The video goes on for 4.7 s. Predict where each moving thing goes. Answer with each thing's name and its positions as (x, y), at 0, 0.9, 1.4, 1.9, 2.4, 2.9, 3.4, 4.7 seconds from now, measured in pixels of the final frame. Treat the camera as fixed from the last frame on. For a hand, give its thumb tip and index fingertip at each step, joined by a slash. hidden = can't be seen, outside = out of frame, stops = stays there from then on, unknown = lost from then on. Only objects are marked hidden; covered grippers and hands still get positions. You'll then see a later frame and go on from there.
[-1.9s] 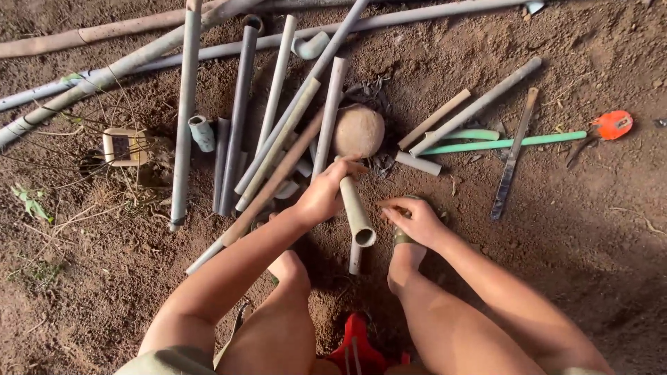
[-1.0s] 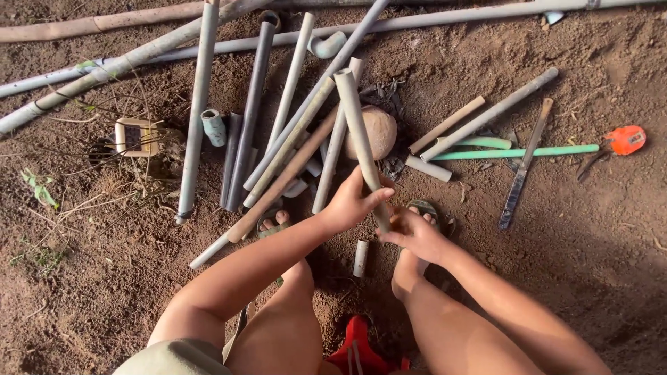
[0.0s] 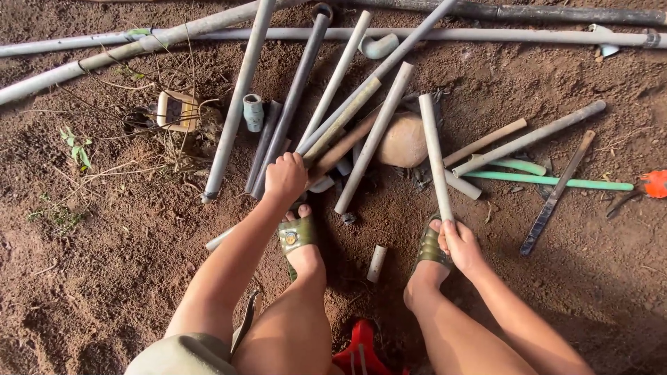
pale off-white PVC pipe: (437, 164) (494, 189) (486, 201) (496, 219) (497, 215) (553, 128) (618, 249) (609, 252)
dirty greenish PVC pipe: (336, 125) (345, 167) (352, 182) (360, 201) (370, 194) (348, 56) (544, 125) (557, 184)
left hand: (305, 172)/(293, 164) (287, 185)/(269, 184) (285, 185)/(268, 182) (286, 191)/(268, 186) (287, 176)/(266, 179) (312, 131)/(308, 142) (410, 151)/(424, 160) (411, 175)/(417, 170)
right hand: (448, 221)/(441, 236) (577, 219)/(568, 222) (572, 223)/(569, 217) (578, 227)/(573, 226) (582, 226)/(577, 227) (579, 197)/(556, 205) (475, 255)/(487, 236) (505, 212)/(513, 204)

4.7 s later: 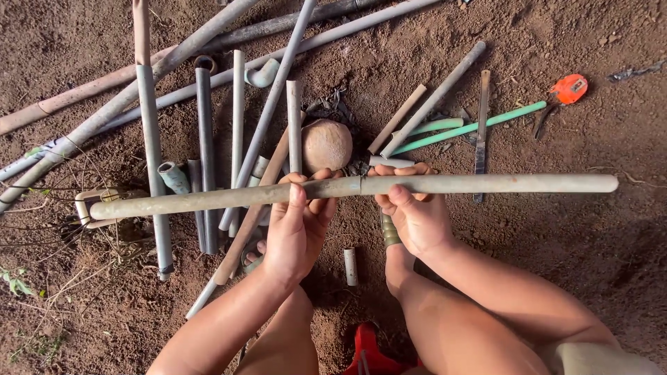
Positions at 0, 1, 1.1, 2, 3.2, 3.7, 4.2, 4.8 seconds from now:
pale off-white PVC pipe: (488, 184) (489, 190) (486, 189) (317, 171) (219, 172) (223, 180) (211, 192) (211, 192)
dirty greenish PVC pipe: (226, 199) (230, 183) (226, 183) (324, 206) (219, 164) (212, 173) (204, 179) (204, 179)
left hand: (294, 188)/(301, 180) (279, 182)/(296, 179) (279, 181)/(297, 180) (338, 229)/(326, 220) (226, 218)/(209, 213) (229, 212)/(215, 197) (239, 225)/(229, 220) (218, 221)/(210, 226)
right hand: (393, 185)/(402, 173) (379, 191)/(391, 181) (380, 190)/(389, 180) (329, 268)/(336, 254) (397, 203)/(395, 208) (471, 181)/(479, 166) (457, 188)/(470, 175) (456, 183)/(473, 175)

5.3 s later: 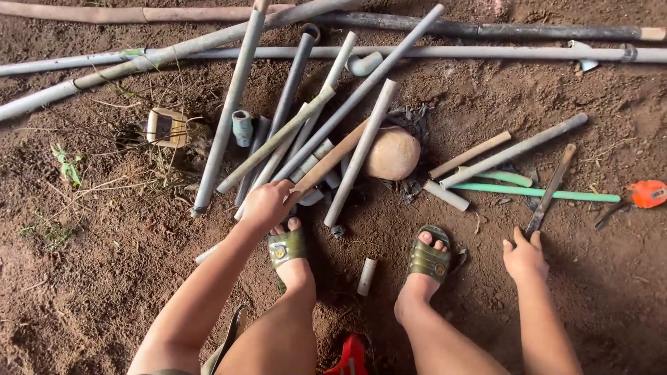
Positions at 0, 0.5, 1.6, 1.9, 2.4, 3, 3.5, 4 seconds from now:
dirty greenish PVC pipe: (276, 140) (284, 132) (278, 121) (288, 120) (365, 136) (388, 166) (382, 169) (382, 159)
saw blade with black taped handle: (549, 195) (546, 198) (546, 200) (554, 199) (541, 208) stops
left hand: (299, 191)/(287, 193) (260, 171)/(250, 164) (255, 168)/(247, 165) (260, 167)/(255, 160) (326, 181)/(319, 171) (357, 199)/(348, 189) (354, 200)/(344, 189) (358, 187)/(347, 181)
right hand: (507, 240)/(517, 228) (506, 241)/(525, 233) (507, 238)/(524, 243) (511, 238)/(533, 244) (513, 238)/(526, 244) (512, 233)/(515, 243) (502, 231)/(505, 241) (503, 235)/(511, 243)

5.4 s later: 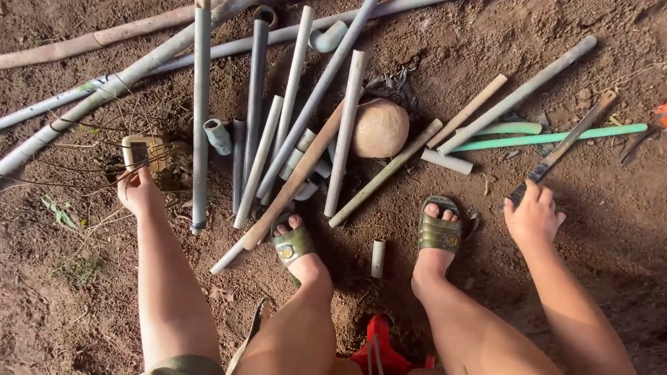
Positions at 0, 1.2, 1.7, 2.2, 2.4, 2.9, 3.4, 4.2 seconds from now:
cream digital timer: (143, 154) (139, 149) (140, 140) stops
left hand: (144, 171)/(138, 173) (132, 159)/(128, 165) (138, 157)/(133, 164) (263, 181)/(255, 179) (291, 175)/(282, 167) (314, 176)/(311, 178) (338, 194)/(324, 189) (351, 192)/(339, 186)
right hand: (506, 198)/(530, 181) (508, 195)/(531, 179) (506, 196)/(529, 179) (508, 195)/(533, 181) (515, 194)/(527, 186) (526, 191)/(541, 198) (523, 188)/(533, 196) (510, 193)/(518, 201)

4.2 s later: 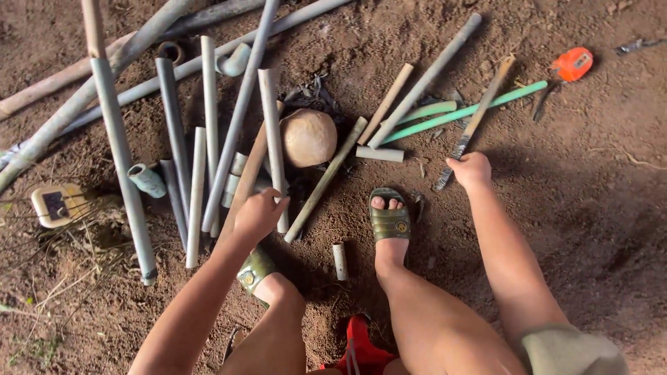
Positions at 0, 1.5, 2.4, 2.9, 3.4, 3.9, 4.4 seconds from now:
dirty greenish PVC pipe: (326, 179) (291, 157) (289, 155) (288, 151) (292, 147) (287, 153) (291, 147)
saw blade with black taped handle: (475, 122) (385, 84) (328, 139) stops
left hand: (289, 201)/(278, 198) (269, 205)/(267, 213) (263, 195)/(262, 213) (258, 189)/(259, 207) (261, 181)/(257, 197) (258, 170)/(247, 172) (278, 138)/(262, 137)
right hand: (441, 165)/(451, 171) (409, 153)/(408, 150) (373, 182)/(371, 172) (376, 185)/(375, 176) (378, 189)/(377, 180) (374, 189)/(374, 182) (369, 192)/(371, 188)

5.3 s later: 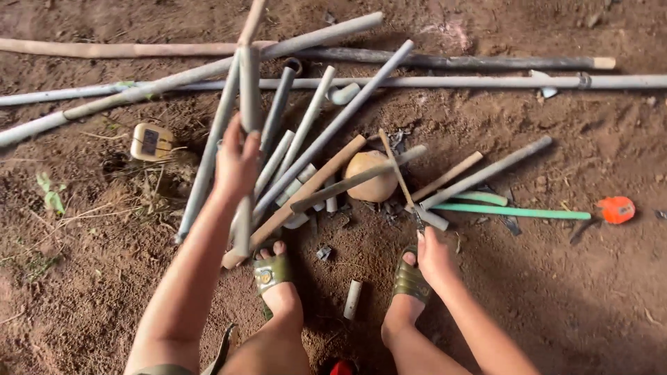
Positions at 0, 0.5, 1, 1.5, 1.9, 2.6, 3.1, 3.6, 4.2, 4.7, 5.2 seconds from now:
saw blade with black taped handle: (401, 181) (399, 183) (402, 185) (403, 186) (394, 198) (395, 192) (390, 178) (397, 190) (402, 198) (394, 177) (404, 193)
light grey PVC pipe: (247, 151) (276, 158) (253, 160) stops
left hand: (261, 134)/(248, 117) (283, 160)/(276, 140) (344, 203)/(329, 191) (344, 199)/(333, 190) (334, 203)/(318, 202) (341, 207)/(320, 209) (338, 203)/(318, 206) (340, 199)/(319, 203) (340, 206)/(319, 210) (343, 200)/(322, 207) (343, 199)/(322, 205)
right hand: (421, 238)/(424, 243) (416, 241)/(420, 245) (419, 239)/(424, 244) (423, 244)/(425, 240) (422, 251)/(421, 246) (417, 250)/(419, 241) (414, 230)/(416, 226) (423, 249)/(424, 240) (422, 254)/(423, 261) (419, 235)/(422, 234) (430, 241)/(429, 250)

